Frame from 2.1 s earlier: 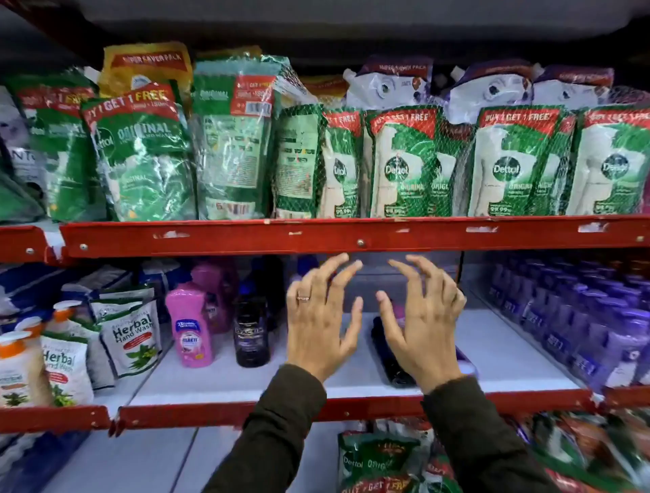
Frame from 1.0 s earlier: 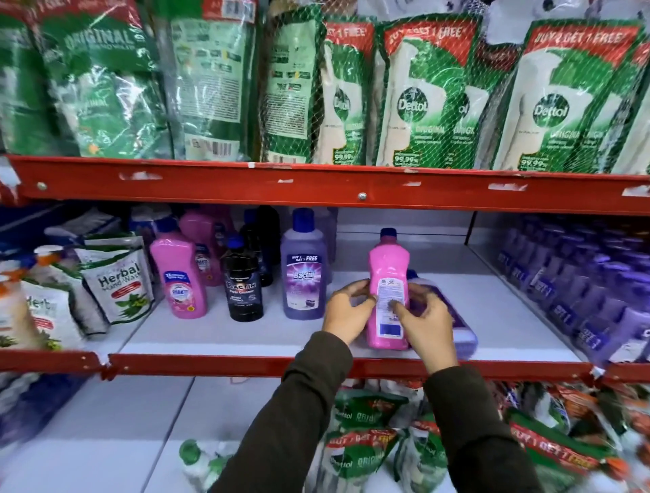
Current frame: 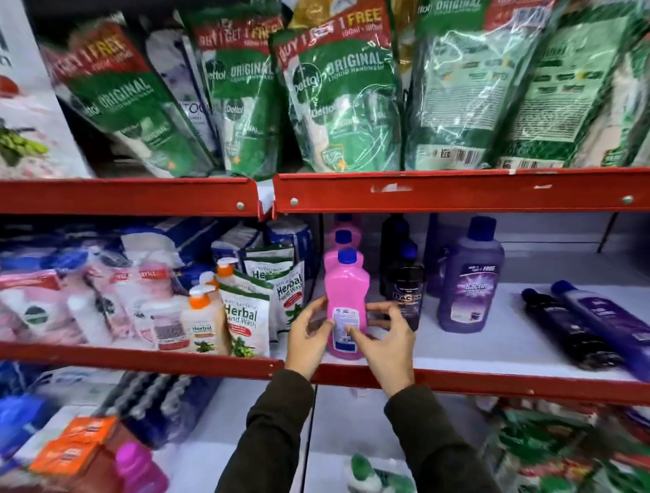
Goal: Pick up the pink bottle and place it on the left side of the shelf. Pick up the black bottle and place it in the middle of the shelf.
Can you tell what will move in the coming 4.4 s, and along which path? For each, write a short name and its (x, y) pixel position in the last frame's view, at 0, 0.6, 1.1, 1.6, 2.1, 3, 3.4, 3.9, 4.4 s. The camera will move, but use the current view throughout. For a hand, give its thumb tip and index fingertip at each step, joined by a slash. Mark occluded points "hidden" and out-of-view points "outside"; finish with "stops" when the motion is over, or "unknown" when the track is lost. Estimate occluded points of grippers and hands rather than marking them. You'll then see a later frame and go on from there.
black bottle with blue cap: (571, 329) (571, 329) (571, 329) (571, 329) (568, 328) (552, 317) (478, 314) (406, 316) (410, 314)
left hand: (332, 320)/(330, 297) (326, 319)/(327, 304) (324, 324)/(320, 306) (329, 320)/(315, 304) (550, 327)/(533, 315) (563, 331)/(538, 312) (478, 333)/(465, 306) (395, 336)/(391, 314) (403, 332)/(395, 307)
right hand: (347, 331)/(366, 310) (338, 333)/(350, 307) (355, 328)/(359, 309) (398, 323)/(400, 303) (590, 323)/(583, 319) (587, 336)/(580, 318) (508, 335)/(512, 310) (432, 334)/(439, 318) (420, 340)/(425, 316)

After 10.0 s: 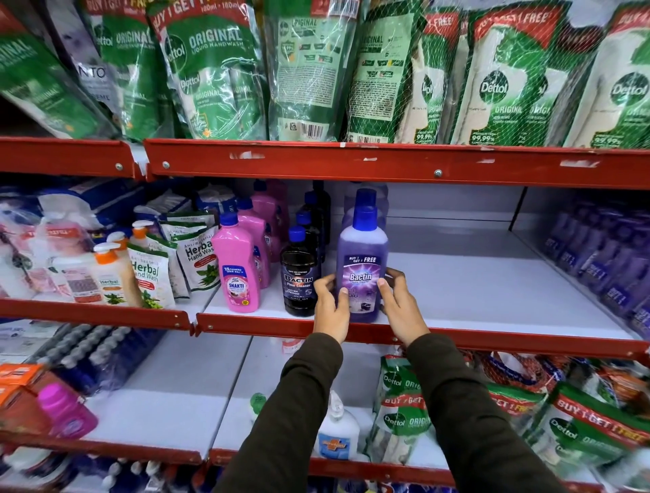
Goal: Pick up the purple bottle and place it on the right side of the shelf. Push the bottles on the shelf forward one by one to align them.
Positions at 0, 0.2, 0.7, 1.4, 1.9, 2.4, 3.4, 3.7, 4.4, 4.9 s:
left hand: (344, 290)/(335, 278) (344, 288)/(335, 279) (348, 295)/(339, 286) (263, 260)/(282, 263) (263, 274)/(288, 267) (192, 253)/(217, 246) (189, 263)/(220, 259) (217, 285)/(231, 270) (274, 283)/(266, 268) (346, 284)/(338, 274)
right hand: (380, 279)/(378, 273) (378, 282)/(378, 270) (387, 290)/(386, 276) (319, 277)/(314, 268) (313, 283)/(299, 275) (243, 270)/(246, 261) (236, 274)/(238, 269) (306, 296)/(312, 279) (317, 297)/(325, 278) (387, 290)/(389, 276)

